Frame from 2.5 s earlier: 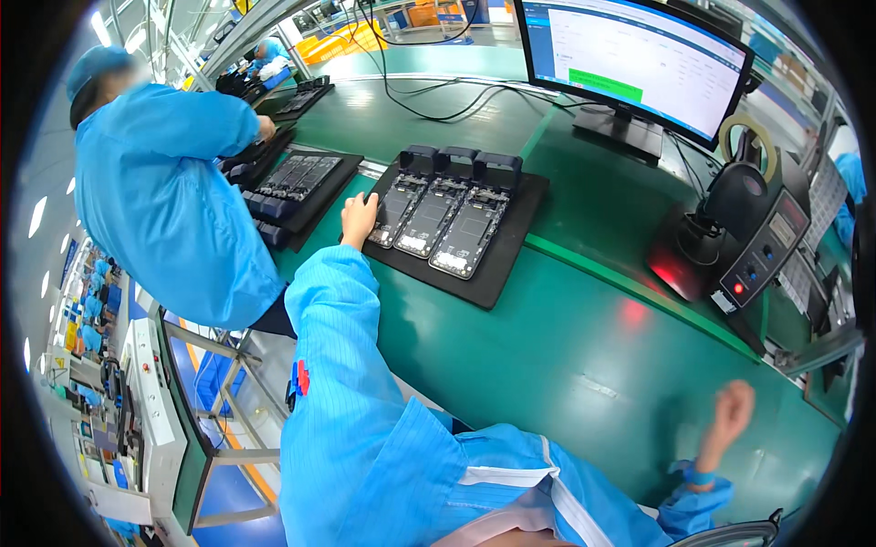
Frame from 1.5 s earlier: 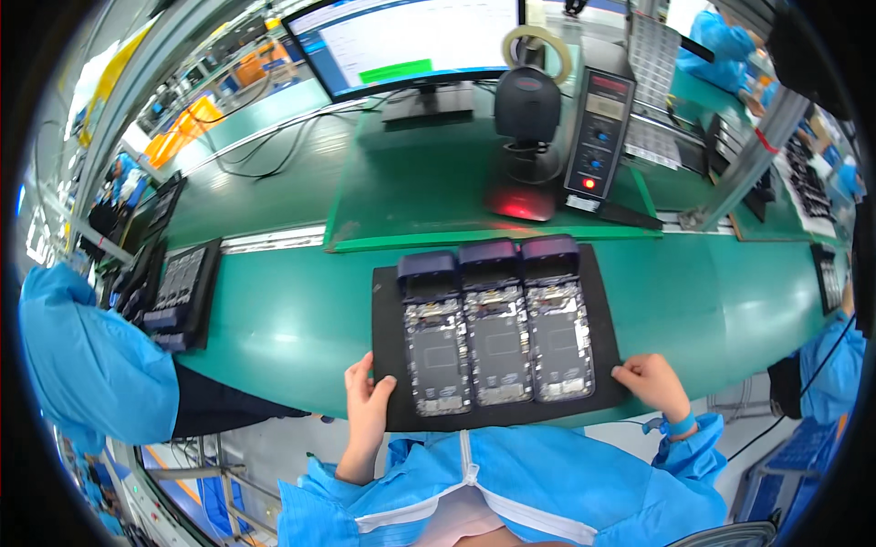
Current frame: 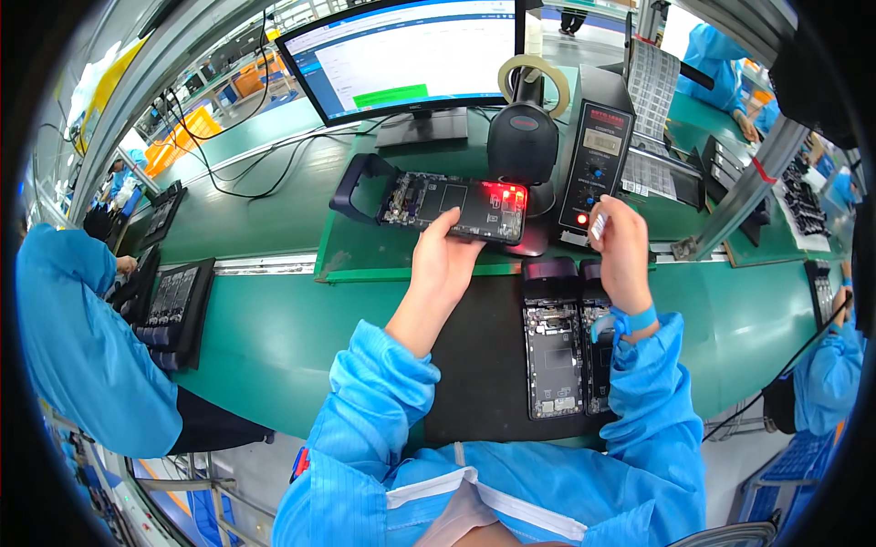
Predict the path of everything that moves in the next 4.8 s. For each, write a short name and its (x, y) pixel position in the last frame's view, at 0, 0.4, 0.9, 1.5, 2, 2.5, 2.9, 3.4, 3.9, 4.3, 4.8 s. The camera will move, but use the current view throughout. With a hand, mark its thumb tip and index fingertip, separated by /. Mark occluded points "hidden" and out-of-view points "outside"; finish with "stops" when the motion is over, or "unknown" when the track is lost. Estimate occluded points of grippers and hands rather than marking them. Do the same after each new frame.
open dark purple handheld device: (435, 201) (420, 252) (480, 309) (464, 312) (468, 369) stops
open dark purple handheld device: (553, 339) (553, 339) (553, 339) (553, 339) (553, 339) (557, 339) (484, 306) (433, 220) (513, 299) (534, 333) (537, 357)
open dark purple handheld device: (598, 349) (598, 349) (598, 349) (598, 349) (598, 349) (598, 349) (598, 349) (598, 349) (598, 349) (598, 349) (615, 338)
small white barcode label: (598, 227) (571, 263) (526, 315) (440, 295) (456, 277) stops
small white barcode label: hidden hidden hidden hidden hidden (629, 190) (526, 198) (650, 226) (539, 307) (537, 261) (542, 279)
left hand: (453, 212)/(467, 203) (456, 281)/(455, 259) (476, 334)/(475, 295) (466, 350)/(454, 308) (484, 379)/(455, 320) (555, 358)/(545, 324) (491, 329)/(504, 302) (449, 221)/(460, 213) (530, 324)/(529, 296) (538, 365)/(536, 332) (549, 388)/(533, 318)
right hand: (605, 197)/(600, 217) (558, 281)/(568, 258) (512, 341)/(525, 305) (581, 248)/(592, 235) (653, 193)/(646, 199) (647, 187)/(636, 201) (546, 213)/(537, 210) (660, 205)/(650, 211) (526, 328)/(551, 291) (594, 268)/(597, 229) (598, 291)/(606, 262)

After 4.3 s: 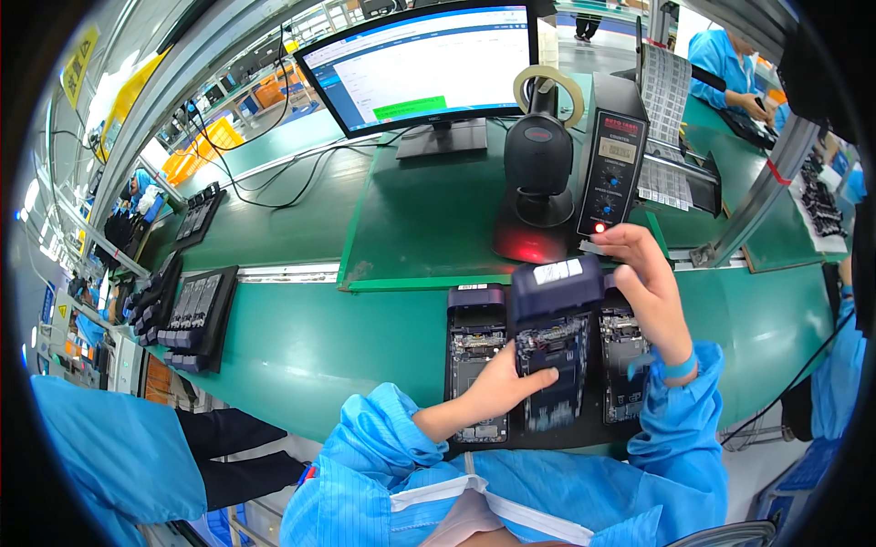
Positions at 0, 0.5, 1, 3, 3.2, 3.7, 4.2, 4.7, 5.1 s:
open dark purple handheld device: (553, 342) (552, 363) stops
open dark purple handheld device: (624, 353) (630, 348) (537, 342) (510, 336) (607, 332) (619, 364) (607, 357) (607, 355) (604, 350)
small white barcode label: hidden hidden (682, 204) (470, 308) (603, 256) (630, 290) (614, 290) (616, 291) (607, 290)
left hand: (556, 374)/(555, 341) (566, 397)/(552, 327) (540, 378)/(554, 350) (521, 387)/(516, 328) (483, 387)/(465, 331) (451, 418)/(452, 383) (454, 420)/(458, 386) stops
right hand: (610, 277)/(614, 238) (617, 301)/(625, 271) (693, 206)/(685, 214) (567, 368)/(581, 300) (630, 350)/(649, 299) (639, 372)/(652, 340) (627, 367)/(639, 337) stops

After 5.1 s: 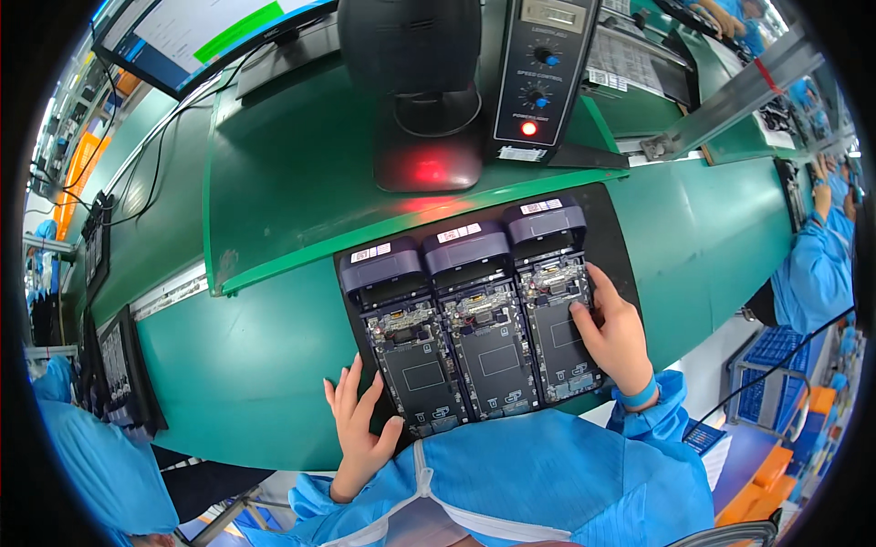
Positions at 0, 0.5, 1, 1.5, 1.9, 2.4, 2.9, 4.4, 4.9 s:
black foam tray: (489, 315) (496, 320) (693, 267) (767, 218) stops
open dark purple handheld device: (405, 342) (412, 351) (668, 276) (759, 222) stops
open dark purple handheld device: (482, 323) (490, 331) (707, 271) (772, 218) stops
open dark purple handheld device: (557, 301) (563, 314) (738, 268) (782, 217) (784, 210) stops
small white barcode label: (370, 253) (374, 253) (663, 195) hidden hidden hidden hidden hidden hidden
small white barcode label: (458, 232) (461, 242) (719, 204) hidden hidden hidden hidden hidden hidden
small white barcode label: (541, 206) (546, 211) (738, 195) hidden hidden hidden hidden hidden hidden
left hand: (400, 419)/(382, 380) (403, 422)/(390, 375) (611, 333)/(612, 282) (573, 320)/(593, 290) (529, 261)/(539, 228) (554, 326)/(573, 293) (583, 365)/(586, 290) (593, 350)/(586, 297) (578, 351)/(599, 315)
right hand: (580, 308)/(592, 267) (584, 308)/(614, 250) (625, 332)/(634, 296) (745, 247)/(752, 227) (536, 265)/(527, 251) (526, 323)/(528, 316) (575, 344)/(573, 330) (491, 309)/(510, 293) (602, 291)/(586, 291)

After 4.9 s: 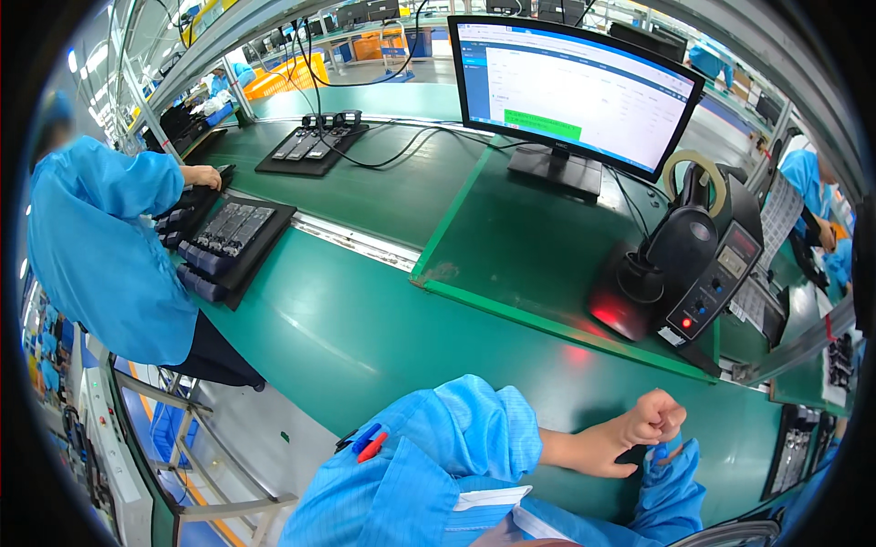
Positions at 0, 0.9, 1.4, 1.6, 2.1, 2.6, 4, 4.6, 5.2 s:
black foam tray: hidden hidden hidden hidden hidden (245, 209) (245, 209) (245, 209) (414, 305)
open dark purple handheld device: hidden hidden hidden hidden hidden hidden (307, 310) (307, 310) (342, 259)
open dark purple handheld device: hidden hidden hidden hidden hidden hidden (386, 310) (386, 310) (386, 277)
open dark purple handheld device: hidden hidden hidden hidden hidden hidden (408, 275) (408, 275) (433, 305)
left hand: (629, 467)/(658, 444) (634, 453)/(651, 440) (631, 451)/(662, 445) (632, 437)/(668, 411) (633, 448)/(658, 439) (617, 435)/(637, 422) (597, 502)/(635, 485) (349, 373)/(332, 347) (313, 291)/(300, 282)
right hand: (673, 421)/(661, 422) (666, 412)/(658, 430) (649, 405)/(639, 414) (641, 405)/(630, 410) (632, 404)/(621, 400) (612, 407)/(604, 394) (562, 495)/(564, 486) (497, 378)/(500, 356) (478, 373)/(476, 358)

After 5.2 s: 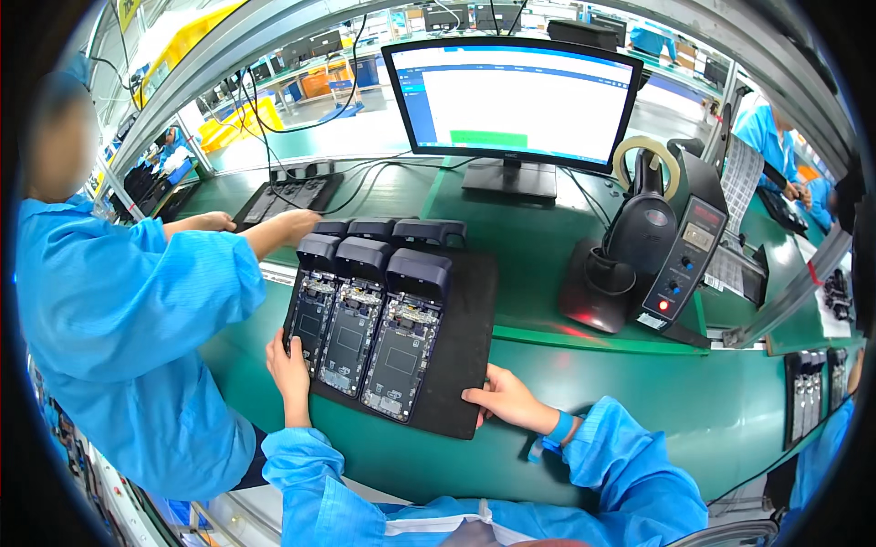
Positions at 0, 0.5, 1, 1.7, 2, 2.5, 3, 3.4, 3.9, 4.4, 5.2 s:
black foam tray: (390, 338) (383, 333) (429, 414) (579, 464) (579, 457) (600, 436) (603, 425) (581, 429) stops
open dark purple handheld device: (311, 306) (297, 316) (299, 398) (522, 452) (527, 446) (559, 427) (585, 418) (567, 420) (488, 390) (525, 311) (550, 290)
open dark purple handheld device: (352, 319) (340, 322) (316, 473) (576, 490) (577, 483) (615, 452) (648, 424) (624, 431) stops
open dark purple handheld device: (405, 336) (404, 335) (498, 419) (632, 455) (634, 447) (653, 432) (654, 427) (651, 421) stops
small white barcode label: hidden hidden hidden hidden hidden hidden hidden hidden (686, 290) (660, 316) (686, 345)
left hand: (294, 338)/(280, 331) (290, 345)/(277, 349) (330, 436)/(310, 377) (506, 480)/(489, 441) (510, 480)/(497, 435) (520, 477)/(523, 428) (515, 449)/(515, 405) (535, 448)/(537, 416) (491, 419)/(509, 398) (539, 313)/(554, 307) (555, 288)/(574, 287)
right hand: (462, 393)/(459, 379) (462, 375)/(459, 352) (583, 449)/(579, 420) (681, 453)/(682, 445) (686, 434)/(687, 443) (692, 423)/(695, 431) (656, 418)/(679, 387) (727, 308)/(726, 305) (701, 293)/(691, 295) (679, 291)/(671, 311) (700, 328)/(697, 337)

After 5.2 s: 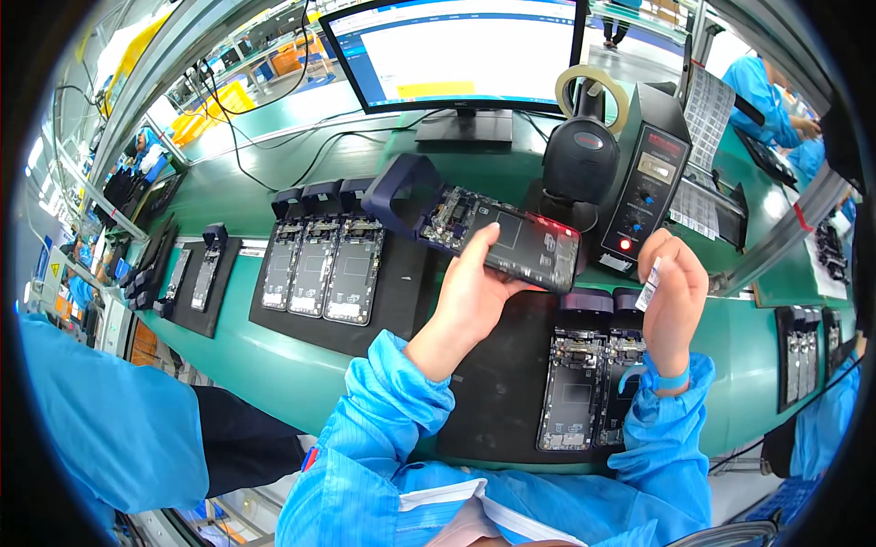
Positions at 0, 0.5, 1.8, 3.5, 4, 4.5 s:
open dark purple handheld device: (475, 226) (525, 332) (490, 375) stops
open dark purple handheld device: (574, 372) (574, 372) (574, 372) (480, 219) (578, 315) (577, 325)
small white barcode label: (649, 286) (570, 349) (500, 297) stops
small white barcode label: hidden hidden (706, 224) (677, 270) (624, 337) (610, 336)
left hand: (492, 227)/(516, 225) (515, 353)/(523, 305) (556, 402)/(538, 336) (481, 217)/(497, 208) (572, 346)/(579, 319) (577, 354)/(580, 322)
right hand: (656, 263)/(656, 275) (563, 368)/(567, 325) (711, 232)/(701, 238) (692, 234)/(683, 262) (620, 361)/(632, 314) (590, 349)/(620, 320)

